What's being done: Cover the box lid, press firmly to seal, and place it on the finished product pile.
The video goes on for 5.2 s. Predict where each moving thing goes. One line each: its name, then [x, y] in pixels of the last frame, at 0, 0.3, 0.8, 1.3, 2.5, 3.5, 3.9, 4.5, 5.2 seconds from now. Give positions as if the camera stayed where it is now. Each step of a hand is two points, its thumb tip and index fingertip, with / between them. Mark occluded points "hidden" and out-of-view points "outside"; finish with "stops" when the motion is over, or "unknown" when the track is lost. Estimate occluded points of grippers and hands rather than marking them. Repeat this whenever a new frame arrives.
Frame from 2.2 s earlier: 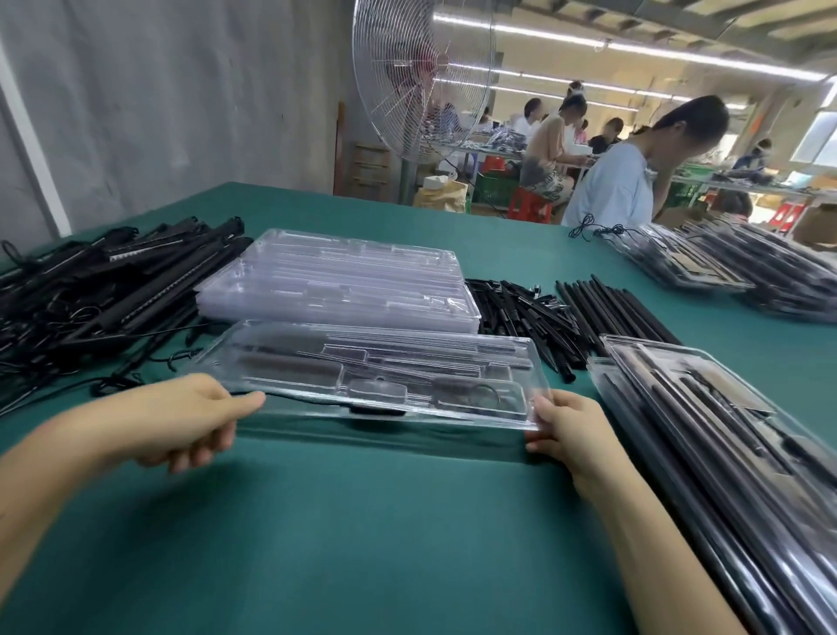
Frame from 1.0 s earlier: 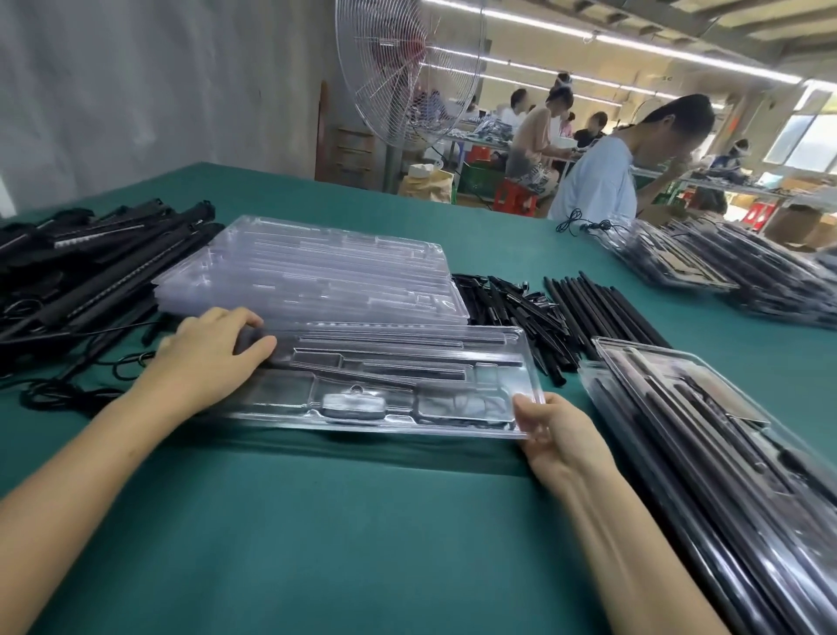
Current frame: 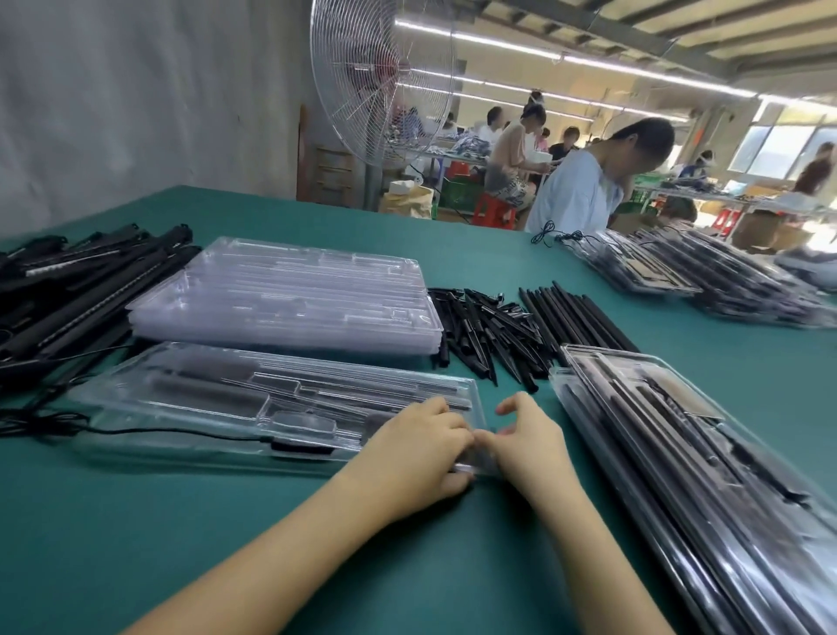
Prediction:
clear plastic clamshell box with lamp parts: [281, 408] [280, 409] [280, 410] [283, 412] [292, 409] [339, 424] [350, 422] [349, 423] [361, 417]
black cable with inline controller: [301, 448] [300, 448] [300, 449] [300, 450] [301, 448] [333, 467] [358, 461] [370, 456] [370, 456]
left hand: [473, 461]/[476, 432] [477, 462]/[476, 441] [480, 474]/[472, 446] [489, 472]/[483, 448] [463, 463]/[477, 440] [368, 463]/[379, 410] [315, 445]/[343, 383] [262, 479]/[277, 450] [279, 444]/[298, 431]
right hand: [472, 432]/[491, 416] [488, 432]/[483, 415] [484, 430]/[463, 440] [453, 385]/[472, 416] [491, 383]/[482, 426] [454, 405]/[434, 407] [365, 453]/[387, 430] [388, 344]/[421, 375] [408, 306]/[396, 319]

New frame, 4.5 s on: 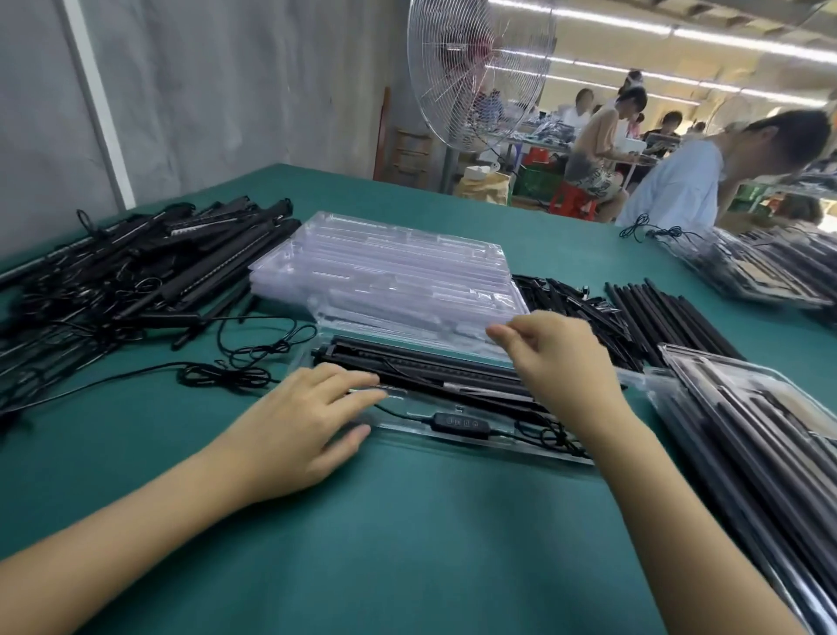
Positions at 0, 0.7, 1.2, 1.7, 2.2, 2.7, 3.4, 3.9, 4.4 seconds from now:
left hand: [365, 430]/[373, 408] [378, 402]/[394, 393] [482, 436]/[487, 392] [482, 424]/[489, 391] [481, 429]/[488, 392] [482, 427]/[488, 382] [538, 440]/[533, 416] [518, 451]/[535, 430] [549, 478]/[561, 419]
right hand: [487, 321]/[516, 356] [509, 286]/[494, 299] [511, 279]/[498, 290] [543, 305]/[548, 285] [554, 452]/[549, 432] [549, 446]/[568, 425] [564, 415]/[567, 420] [567, 429]/[582, 427] [572, 440]/[571, 428]

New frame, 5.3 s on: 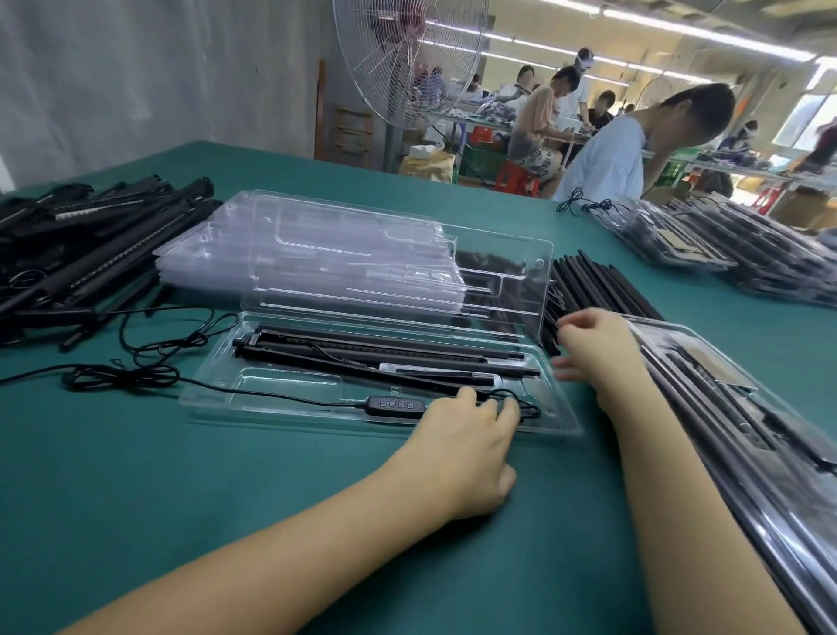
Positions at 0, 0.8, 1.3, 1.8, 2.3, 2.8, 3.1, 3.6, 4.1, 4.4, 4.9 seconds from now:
clear plastic clamshell box with lamp parts: [386, 359] [388, 357] [386, 368] [378, 372] [380, 374] [377, 375] [357, 365] [336, 361] stops
black cable with inline controller: [395, 407] [396, 407] [395, 408] [395, 408] [396, 412] [386, 408] [362, 403] [345, 400] stops
left hand: [508, 445]/[513, 383] [509, 451]/[511, 395] [508, 449]/[526, 395] [507, 452]/[518, 389] [494, 377]/[446, 406] [478, 404]/[500, 365] [453, 397]/[478, 363] [435, 410]/[463, 368] [441, 405]/[466, 383] [447, 399]/[467, 381] [450, 404]/[461, 388]
right hand: [569, 335]/[555, 327] [615, 265]/[568, 305] [562, 343]/[552, 344] [507, 388]/[506, 372] [491, 407]/[511, 377] [546, 400]/[530, 384] [587, 408]/[543, 402] [526, 416]/[499, 410] [511, 416]/[509, 418] [508, 425]/[515, 424] [511, 421]/[519, 423]

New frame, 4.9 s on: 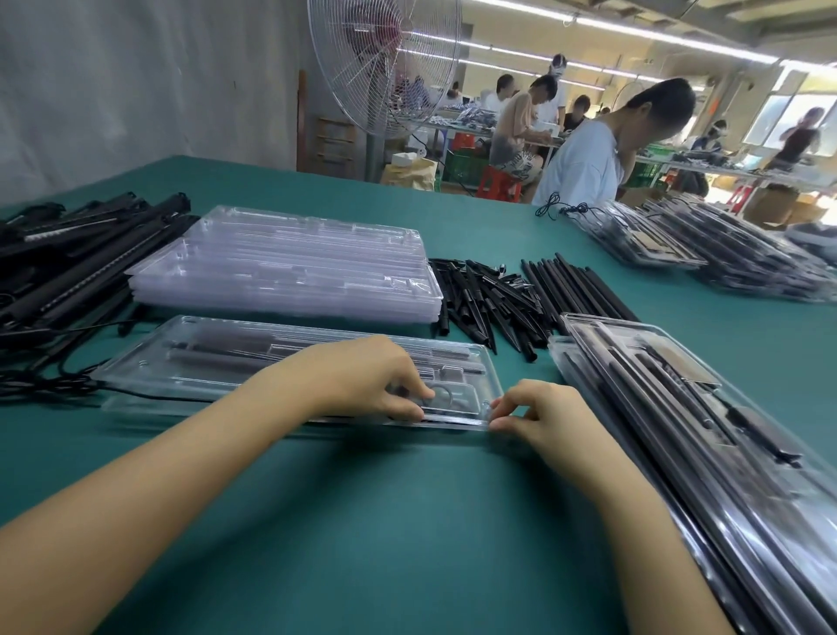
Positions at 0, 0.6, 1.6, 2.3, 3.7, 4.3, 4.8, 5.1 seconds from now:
left hand: [426, 412]/[437, 396] [426, 408]/[417, 405] [429, 406]/[419, 399] [426, 395]/[439, 401] [418, 405]/[422, 413] [413, 414]/[419, 408] [413, 419]/[415, 420] [417, 413]/[414, 415]
right hand: [487, 426]/[494, 428] [489, 422]/[493, 427] [465, 420]/[484, 425] [465, 416]/[482, 421] [448, 397]/[470, 392] [452, 399]/[478, 403] [449, 409]/[469, 398] [444, 414]/[463, 403]

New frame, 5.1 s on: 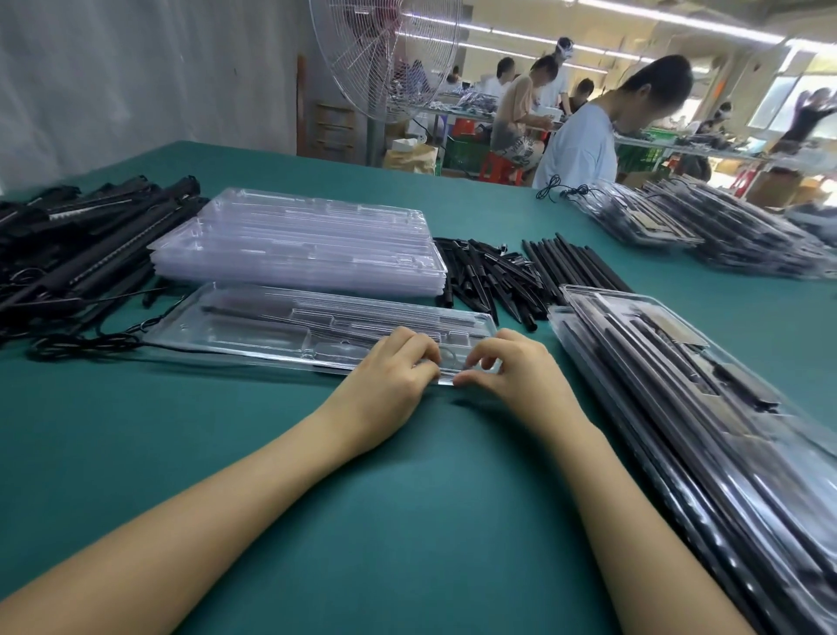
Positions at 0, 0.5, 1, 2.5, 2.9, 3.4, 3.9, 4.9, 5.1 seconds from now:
left hand: [425, 374]/[422, 375] [422, 370]/[424, 371] [421, 372]/[421, 373] [390, 388]/[411, 384] [397, 384]/[408, 390] [397, 392]/[422, 371] [407, 385]/[434, 362] [391, 382]/[424, 369] [392, 384]/[419, 367]
right hand: [450, 375]/[468, 365] [455, 369]/[478, 364] [459, 362]/[457, 366] [451, 364]/[435, 353] [443, 364]/[437, 363] [444, 366]/[437, 354] [465, 368]/[462, 366] [417, 359]/[403, 344] [419, 354]/[403, 338]

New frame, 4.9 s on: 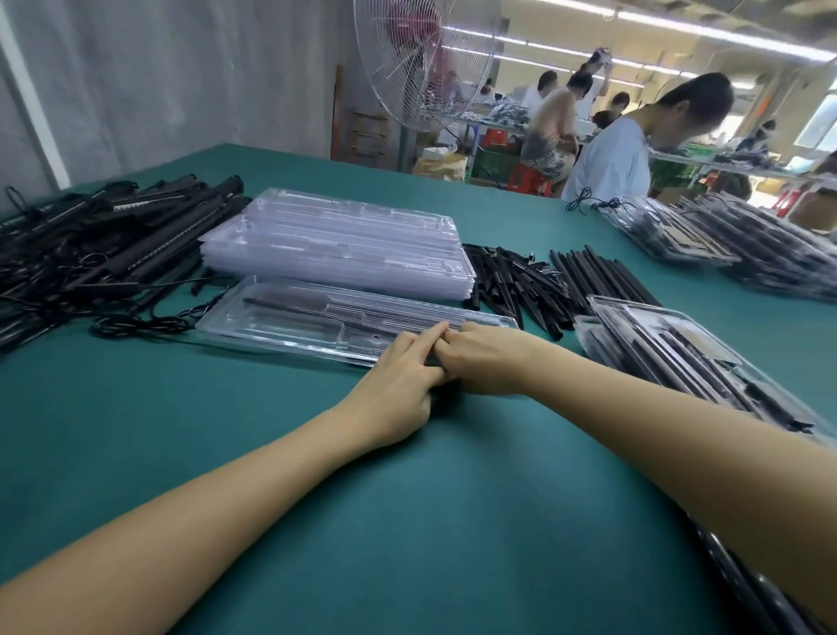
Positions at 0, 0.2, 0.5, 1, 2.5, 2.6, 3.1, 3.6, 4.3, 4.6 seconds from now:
left hand: [418, 378]/[450, 369] [418, 380]/[445, 366] [426, 376]/[432, 387] [449, 353]/[452, 365] [450, 384]/[463, 364] [449, 385]/[459, 367] [446, 386]/[456, 367] [446, 384]/[454, 363] [445, 385]/[459, 365] [443, 384]/[464, 361]
right hand: [443, 359]/[430, 343] [445, 354]/[430, 338] [448, 363]/[436, 338] [466, 365]/[459, 343] [471, 348]/[461, 335] [470, 352]/[461, 335] [475, 356]/[471, 344] [467, 352]/[458, 352] [462, 355]/[460, 346] [465, 358]/[472, 348]

